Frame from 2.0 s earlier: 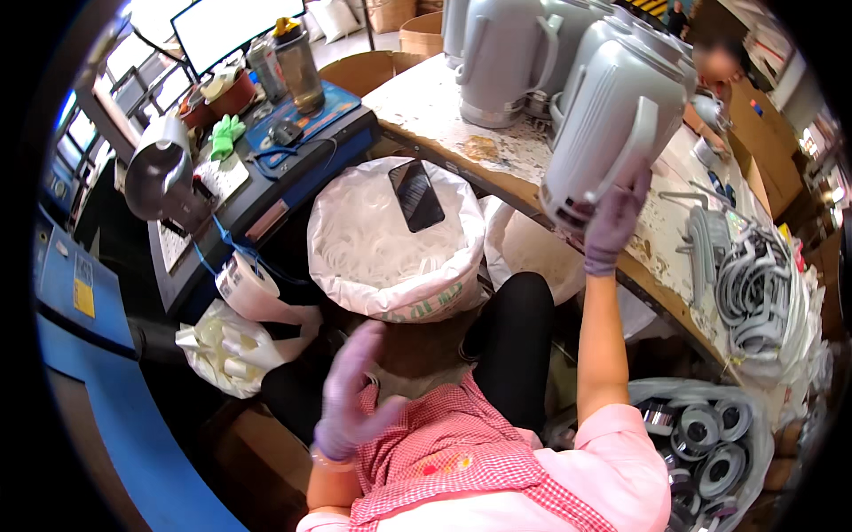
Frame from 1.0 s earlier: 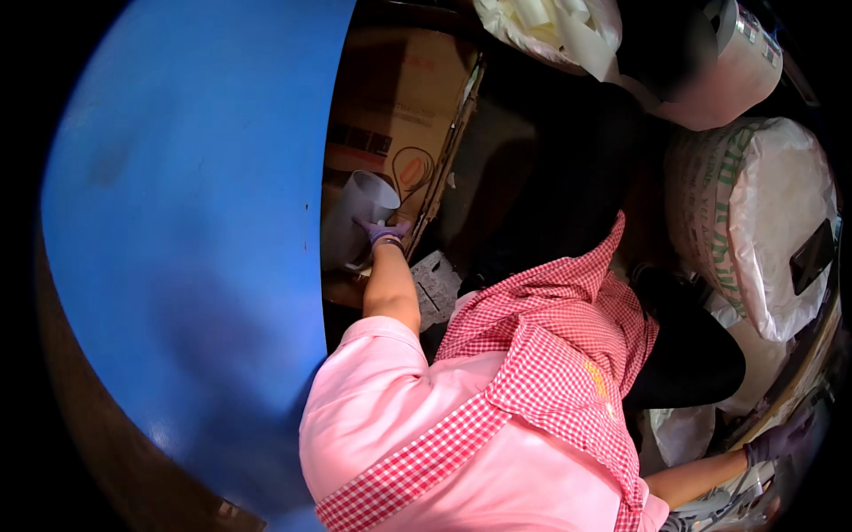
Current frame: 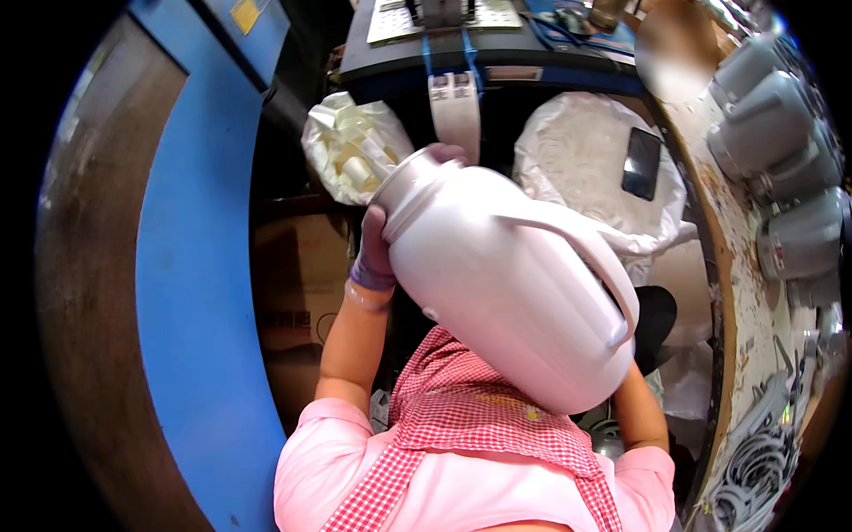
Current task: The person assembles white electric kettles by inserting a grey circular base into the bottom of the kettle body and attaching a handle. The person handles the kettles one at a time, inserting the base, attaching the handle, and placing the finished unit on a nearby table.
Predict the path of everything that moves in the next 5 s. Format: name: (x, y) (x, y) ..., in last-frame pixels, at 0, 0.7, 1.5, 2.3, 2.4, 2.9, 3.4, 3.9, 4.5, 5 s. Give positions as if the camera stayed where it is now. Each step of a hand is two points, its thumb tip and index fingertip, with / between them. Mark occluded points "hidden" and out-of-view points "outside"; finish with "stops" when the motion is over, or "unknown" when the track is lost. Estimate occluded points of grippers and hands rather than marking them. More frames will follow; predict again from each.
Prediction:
white kettle body: (513, 279) (584, 345) (521, 218) (531, 234) (528, 241) (532, 252) (530, 199) (531, 236) (524, 240) (516, 231)
white sealing ring: hidden hidden hidden (537, 255) (538, 263) (549, 283) hidden hidden hidden hidden
printed barcode sticker: hidden hidden hidden hidden hidden hidden hidden hidden (448, 106) (595, 168)
left hand: (367, 209)/(449, 151) (627, 348)/(657, 289) (517, 261)/(504, 159) (550, 283)/(543, 211) (555, 292)/(551, 223) (563, 305)/(565, 239) (475, 292)/(401, 205) (487, 324)/(456, 268) (486, 320)/(454, 264) (475, 319)/(439, 264)
right hand: (570, 318)/(563, 297) (629, 338)/(644, 327) (633, 93)/(633, 90) (557, 282)/(539, 257) (552, 285)/(537, 270) (562, 303)/(546, 287) (684, 203)/(671, 138) (467, 107)/(459, 104) (450, 123)/(448, 116) (622, 180)/(620, 187)

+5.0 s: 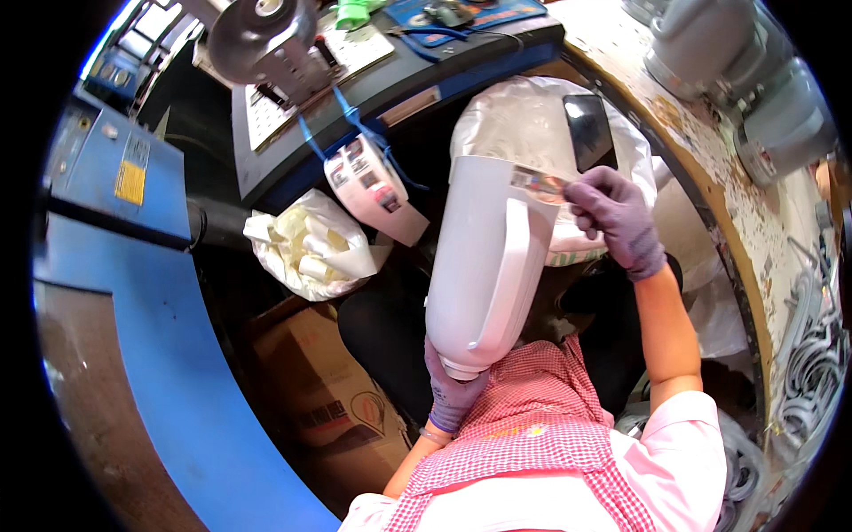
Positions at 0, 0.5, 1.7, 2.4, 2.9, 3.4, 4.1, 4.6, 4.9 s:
white kettle body: (489, 266) (476, 273) (478, 275) (437, 264) outside (281, 14) (263, 29) stops
white kettle body: (260, 37) (260, 37) (260, 37) (260, 37) (259, 41) (148, 242) (386, 311) (516, 421) (567, 368)
printed barcode sticker: (539, 184) (507, 185) (501, 197) hidden hidden hidden hidden hidden hidden
left hand: (485, 365)/(428, 335) (486, 371)/(424, 347) (486, 371)/(424, 346) (349, 372)/(314, 322) (235, 74)/(236, 77) (245, 293)/(220, 284) (264, 412)/(233, 299) (371, 444)/(312, 307) (469, 401)/(427, 288)
right hand: (574, 185)/(575, 191) (542, 179)/(543, 187) (571, 192)/(579, 179) (588, 212)/(553, 205) outside outside (482, 357)/(434, 197) (778, 298)/(800, 298) (771, 324)/(783, 320)

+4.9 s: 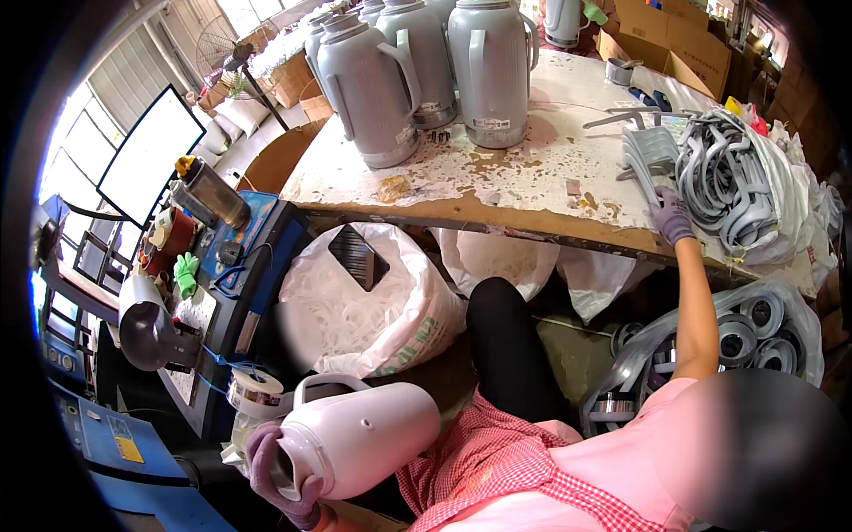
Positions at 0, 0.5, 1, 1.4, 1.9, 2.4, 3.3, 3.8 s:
white kettle body: (353, 439) (379, 435) (381, 423) (381, 403) (379, 337) (380, 380) (376, 467) (369, 469)
bunch of grey handles: (648, 160) (639, 106) (640, 163) (630, 161) stops
grey U-shaped handle: (615, 120) (615, 120) (615, 120) (615, 120) (538, 55) (570, 40) (652, 177) (615, 158)
left hand: (321, 481)/(269, 435) (333, 482)/(282, 430) (342, 470)/(293, 418) (330, 460)/(288, 416) (338, 403)/(300, 366) (353, 433)/(312, 394) (375, 516)/(318, 483) (369, 517)/(310, 480)
right hand: (647, 207)/(658, 189) (632, 143)/(644, 120) (615, 194)/(632, 164) (598, 110)/(606, 87) (587, 111)/(582, 101) (652, 119)/(642, 116) (665, 127)/(679, 126) (655, 96)/(650, 92)

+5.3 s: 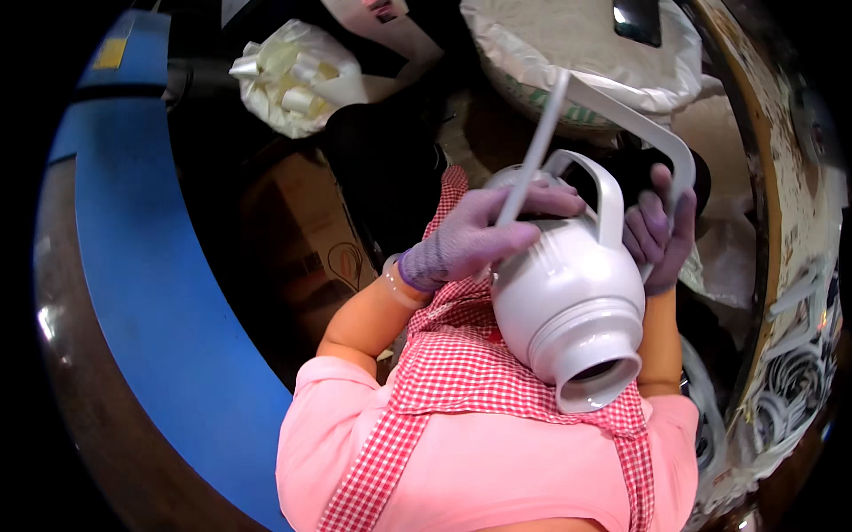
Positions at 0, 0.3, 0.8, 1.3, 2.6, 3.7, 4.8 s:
white kettle body: (566, 286) (572, 288) (532, 177) (492, 146) (586, 227) (598, 159) (607, 133)
grey U-shaped handle: (619, 113) (626, 102) (331, 290) (304, 257) (338, 175) (351, 101) (308, 137)
grey circular base with chrome band: hidden hidden (666, 358) (607, 341) (707, 311) (726, 250) (774, 238)
left hand: (539, 239)/(570, 200) (533, 222)/(564, 193) (428, 167)/(430, 76) (395, 127)/(375, 70) (427, 151)/(438, 123) (404, 88)/(431, 81) (373, 112)/(391, 77)
right hand: (689, 193)/(656, 163) (699, 200)/(662, 154) (686, 296)/(706, 266) (602, 358)/(630, 349) (694, 324)/(723, 313) (682, 301)/(730, 287) (696, 309)/(767, 259)

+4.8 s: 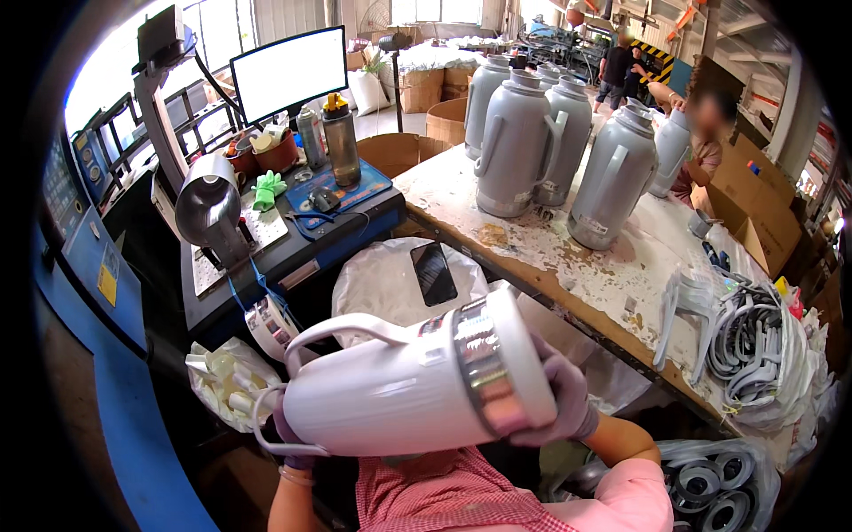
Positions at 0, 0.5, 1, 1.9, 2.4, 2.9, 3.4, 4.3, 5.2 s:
white kettle body: (406, 386) (412, 336) (399, 347) (443, 387) (636, 223) (626, 212) hidden hidden hidden
grey U-shaped handle: (262, 426) (265, 382) (192, 365) (275, 276) hidden hidden hidden hidden hidden
grey circular base with chrome band: (503, 366) (505, 305) (516, 313) (525, 453) (599, 282) (610, 237) hidden hidden hidden
grey circular base with chrome band: (604, 455) (604, 455) (604, 455) (604, 455) (604, 455) (604, 455) (604, 455) (664, 390) hidden
left hand: (297, 410)/(302, 388) (306, 378)/(304, 355) (295, 387)/(275, 360) (341, 406)/(315, 346) (233, 396)/(245, 370) (212, 408)/(223, 392) (211, 424)/(219, 421) (237, 450)/(232, 439) (233, 505)/(235, 499)
right hand: (504, 433)/(525, 373) (513, 346)/(505, 308) (517, 339)/(527, 305) (552, 389)/(518, 393) (628, 267)/(630, 262) (614, 230)/(619, 223) (558, 442)/(565, 447) (652, 440)/(646, 412) (712, 473)/(716, 469)

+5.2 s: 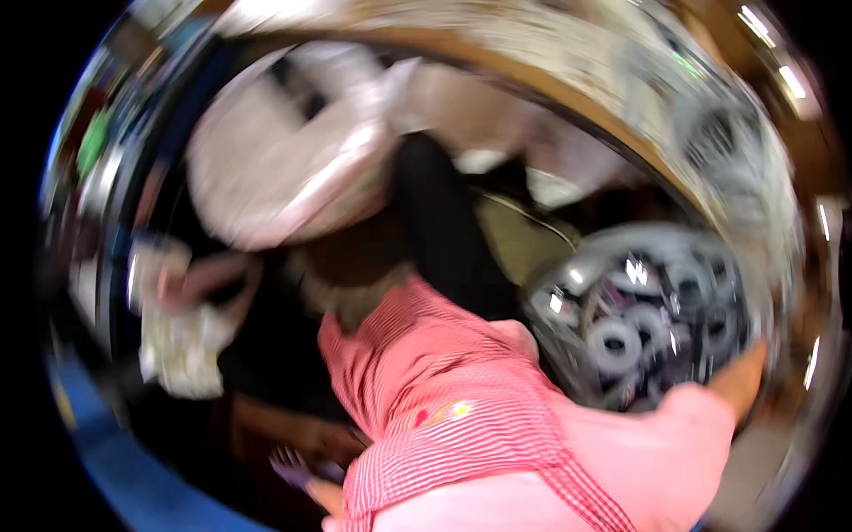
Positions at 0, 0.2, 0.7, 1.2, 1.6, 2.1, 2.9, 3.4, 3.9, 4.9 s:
white kettle body: hidden (309, 490) (320, 487) (316, 469) (249, 352) (306, 404) (232, 391) (223, 357) (231, 350) (254, 333)
white sealing ring: hidden hidden hidden hidden hidden hidden hidden hidden (301, 125) (281, 233)
thin grey plastic offcut: hidden hidden hidden hidden (124, 341) (320, 311) hidden hidden hidden hidden
left hand: (263, 454)/(261, 444) (302, 464)/(301, 456) (335, 463)/(333, 479) (325, 489)/(306, 487) (243, 482)/(221, 449) (356, 357)/(289, 229) (259, 401)/(192, 303) (258, 369)/(196, 334) (272, 348)/(212, 322) (314, 322)/(237, 299)
right hand: (698, 281)/(701, 276) (688, 238)/(692, 225) (547, 96)/(518, 78) (343, 319)/(304, 315) (332, 307)/(306, 291) (336, 350)/(290, 312) unknown

